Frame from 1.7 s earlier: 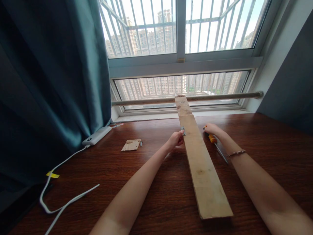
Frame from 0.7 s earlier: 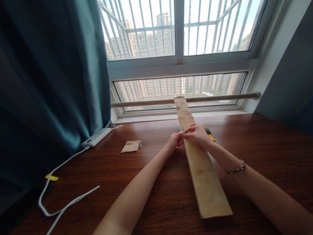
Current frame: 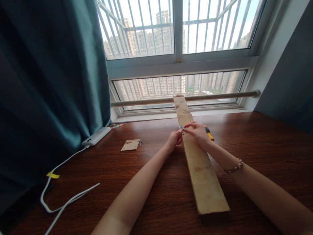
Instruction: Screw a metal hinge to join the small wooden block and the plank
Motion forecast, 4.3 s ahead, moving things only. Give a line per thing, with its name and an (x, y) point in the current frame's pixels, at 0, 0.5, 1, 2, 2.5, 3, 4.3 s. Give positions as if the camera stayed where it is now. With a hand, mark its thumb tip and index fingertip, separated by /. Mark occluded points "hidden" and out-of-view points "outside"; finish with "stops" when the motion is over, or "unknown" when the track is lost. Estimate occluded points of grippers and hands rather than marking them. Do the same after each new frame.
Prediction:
small metal hinge: (181, 130) (182, 129) (182, 131) (181, 130) (163, 121) (132, 141) (132, 146)
small metal screws: hidden hidden hidden (185, 120) (186, 119) (185, 120) (168, 149)
left hand: (182, 129)/(179, 140) (182, 129)/(179, 139) (182, 129)/(179, 139) (182, 130)/(180, 137) (168, 123)/(164, 124) (135, 141)/(131, 142) (164, 150)/(165, 148)
right hand: (184, 128)/(184, 128) (183, 128)/(184, 125) (181, 127)/(182, 126) (184, 119)/(185, 120) stops

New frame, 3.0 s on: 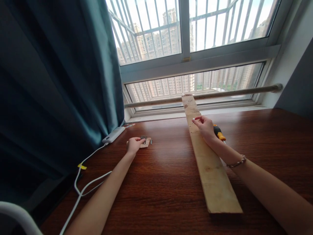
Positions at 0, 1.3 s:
small metal screws: (194, 119) (177, 147)
left hand: (146, 139)/(143, 140) (173, 149)/(174, 146)

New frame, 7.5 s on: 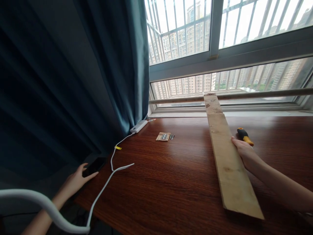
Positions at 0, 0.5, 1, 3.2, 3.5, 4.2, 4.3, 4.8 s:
long wooden plank: hidden hidden (219, 156) hidden hidden (153, 125) stops
yellow and black screwdriver: (249, 142) (249, 142) (249, 142) (247, 141) (247, 141) (222, 167) (221, 168) (205, 147)
black smartphone: (94, 167) (104, 164) (86, 183) hidden hidden hidden hidden hidden
left hand: (95, 169)/(89, 163) (100, 170)/(95, 162) (195, 190)/(195, 181) unknown

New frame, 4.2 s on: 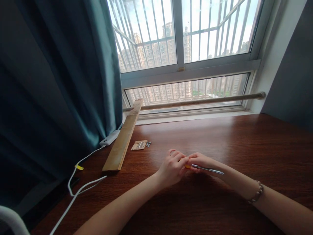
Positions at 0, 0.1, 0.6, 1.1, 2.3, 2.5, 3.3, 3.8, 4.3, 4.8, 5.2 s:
yellow and black screwdriver: (190, 166) (189, 168) (175, 151) (153, 146) (151, 147) stops
left hand: (187, 168)/(189, 163) (188, 169)/(189, 165) (179, 152)/(177, 150) (157, 143)/(154, 147) (155, 145)/(150, 144) (176, 153)/(171, 140) unknown
right hand: (186, 163)/(189, 168) (186, 165)/(188, 169) (189, 147)/(185, 160) (189, 150)/(185, 161) (188, 151)/(185, 160) (188, 152)/(185, 150) (180, 209)/(167, 180) (178, 209)/(169, 189) (177, 211)/(167, 188) (179, 210)/(166, 186) (177, 208)/(166, 185)

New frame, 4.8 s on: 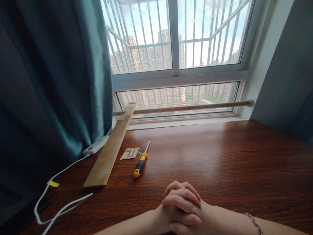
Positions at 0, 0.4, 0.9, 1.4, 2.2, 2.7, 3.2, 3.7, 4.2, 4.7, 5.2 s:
left hand: (184, 196)/(182, 182) (187, 202)/(177, 179) (185, 199)/(178, 180) (180, 190)/(170, 182) (179, 192)/(170, 182) (177, 196)/(163, 189) (179, 191)/(166, 184) (179, 188)/(171, 181) (178, 191)/(172, 181) (175, 195)/(169, 184) (176, 190)/(174, 181)

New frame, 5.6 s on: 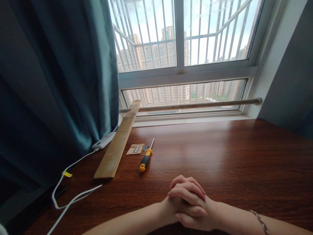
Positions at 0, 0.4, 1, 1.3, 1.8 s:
left hand: (182, 192)/(185, 175) (178, 199)/(181, 174) (178, 202)/(182, 175) (180, 197)/(185, 174) (184, 196)/(180, 172)

